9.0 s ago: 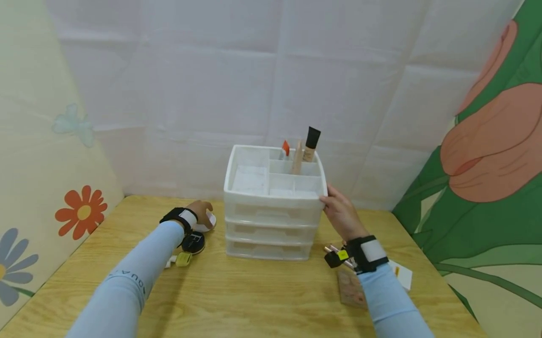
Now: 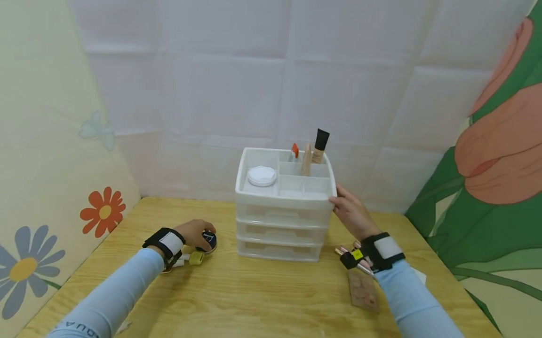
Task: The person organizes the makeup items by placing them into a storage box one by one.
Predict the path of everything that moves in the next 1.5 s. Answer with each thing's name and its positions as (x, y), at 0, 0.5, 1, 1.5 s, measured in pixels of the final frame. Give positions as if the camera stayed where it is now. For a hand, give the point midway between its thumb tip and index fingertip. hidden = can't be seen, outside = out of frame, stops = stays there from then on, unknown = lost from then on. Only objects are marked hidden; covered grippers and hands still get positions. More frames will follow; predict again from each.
navy round compact: (207, 240) (207, 240) (208, 240) (206, 227)
left hand: (224, 241) (223, 242) (224, 240) (221, 228)

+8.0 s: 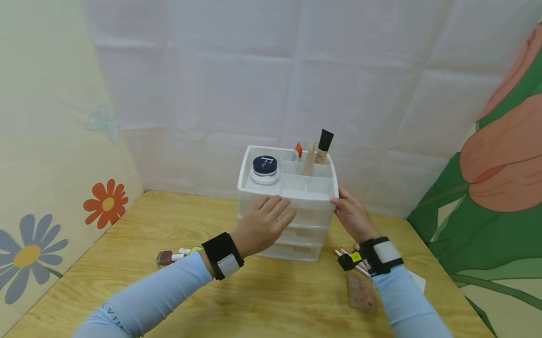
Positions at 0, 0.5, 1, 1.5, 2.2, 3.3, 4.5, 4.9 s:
clear plastic drawer: (290, 215) (286, 213) (285, 214) (285, 221) (285, 230) (286, 242) stops
left hand: (300, 214) (301, 212) (303, 211) (306, 223) (305, 236) (310, 260) (272, 234) (228, 220)

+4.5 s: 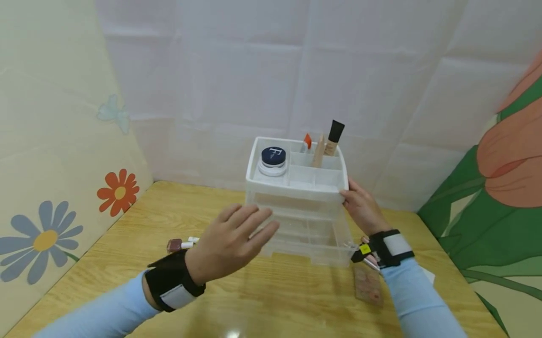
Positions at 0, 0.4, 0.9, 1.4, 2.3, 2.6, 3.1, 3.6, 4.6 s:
yellow nail polish bottle: (193, 239) (193, 239) (193, 239) (193, 239) (211, 239) (212, 240) (212, 229) (228, 205) (313, 217)
left hand: (280, 226) (236, 212) (227, 232) (222, 241) (219, 246) (220, 246) (222, 231) (236, 210) (323, 225)

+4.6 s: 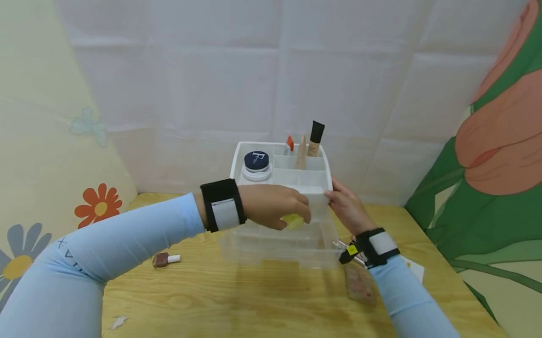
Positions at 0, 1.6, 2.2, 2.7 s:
yellow nail polish bottle: (292, 221) (315, 243) (310, 239) (310, 239)
left hand: (308, 227) (329, 249) (322, 229) (284, 216)

